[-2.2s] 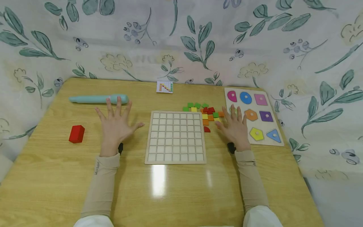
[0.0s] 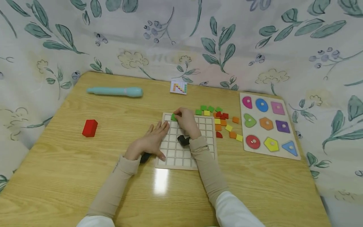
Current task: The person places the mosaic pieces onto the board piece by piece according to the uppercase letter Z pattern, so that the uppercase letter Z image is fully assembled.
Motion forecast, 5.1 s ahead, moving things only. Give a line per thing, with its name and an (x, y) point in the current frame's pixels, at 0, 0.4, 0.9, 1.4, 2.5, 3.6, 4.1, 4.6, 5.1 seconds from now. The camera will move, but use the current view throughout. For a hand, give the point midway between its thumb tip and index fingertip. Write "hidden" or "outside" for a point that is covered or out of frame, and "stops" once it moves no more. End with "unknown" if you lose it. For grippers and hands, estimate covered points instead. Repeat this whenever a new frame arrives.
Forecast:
green square tile: (199, 112) (199, 112) (200, 112) (201, 113) (180, 119) stops
green square tile: (204, 108) (204, 108) (204, 108) (204, 108) (204, 108) (203, 110) (200, 113) (187, 117) (186, 119)
right hand: (171, 114) (171, 116) (191, 109) (193, 111) (177, 117) (199, 108) (195, 112) (185, 114) (197, 108)

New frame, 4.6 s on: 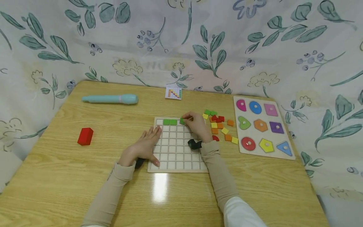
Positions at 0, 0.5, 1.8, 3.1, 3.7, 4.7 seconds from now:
green square tile: (207, 112) hidden (197, 117) (189, 124) stops
right hand: (180, 118) (192, 113) (194, 115) (208, 108) (203, 114) (205, 115)

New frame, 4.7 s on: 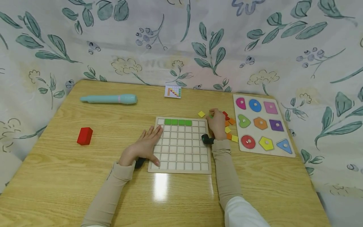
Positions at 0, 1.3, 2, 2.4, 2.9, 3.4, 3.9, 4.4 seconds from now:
green square tile: hidden (204, 117) (195, 120) stops
yellow square tile: hidden hidden (220, 126) (220, 126) (220, 126) (220, 126) (220, 126) (212, 121)
right hand: (204, 113) (200, 111) (187, 116) (186, 116) (190, 114) (218, 111) (220, 124) (210, 121)

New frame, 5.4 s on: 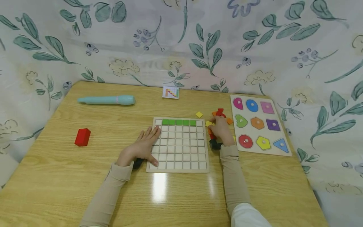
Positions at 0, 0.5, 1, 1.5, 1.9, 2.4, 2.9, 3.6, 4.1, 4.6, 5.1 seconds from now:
yellow square tile: (209, 124) (201, 120) (186, 128) stops
yellow square tile: (199, 114) (199, 114) (199, 114) (199, 114) (199, 114) (197, 117) (185, 126) (180, 135) stops
yellow square tile: (219, 126) (219, 126) (219, 126) (219, 126) (219, 126) (219, 126) (219, 126) (219, 126) (215, 127) (213, 127) (211, 129)
right hand: (206, 123) (199, 119) (182, 128) (189, 117) (192, 113) (190, 116) (182, 123) (176, 133) (198, 124) (208, 127) (206, 128)

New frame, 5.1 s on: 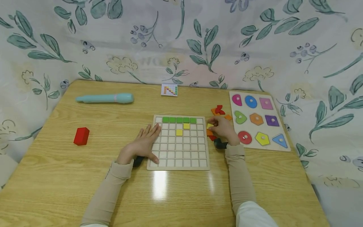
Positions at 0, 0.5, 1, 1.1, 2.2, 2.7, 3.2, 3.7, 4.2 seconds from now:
yellow square tile: (210, 126) (209, 122) (196, 123) (191, 126) (172, 139) stops
yellow square tile: (231, 135) (231, 135) (231, 135) (231, 135) (231, 135) (231, 134) (224, 130) (222, 125) (212, 117)
right hand: (205, 125) (204, 121) (194, 122) (188, 125) (188, 125) (226, 131) (218, 130) (216, 125) (207, 116)

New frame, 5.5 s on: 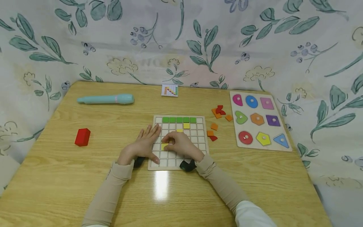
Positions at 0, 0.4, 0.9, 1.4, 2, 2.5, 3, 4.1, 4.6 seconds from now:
orange square tile: (214, 127) (214, 127) (215, 126) (215, 126) (212, 126) (189, 133) (163, 152) stops
right hand: (159, 146) (158, 146) (187, 126) (210, 128) (208, 125) (185, 131) (160, 150) (206, 133) (206, 126)

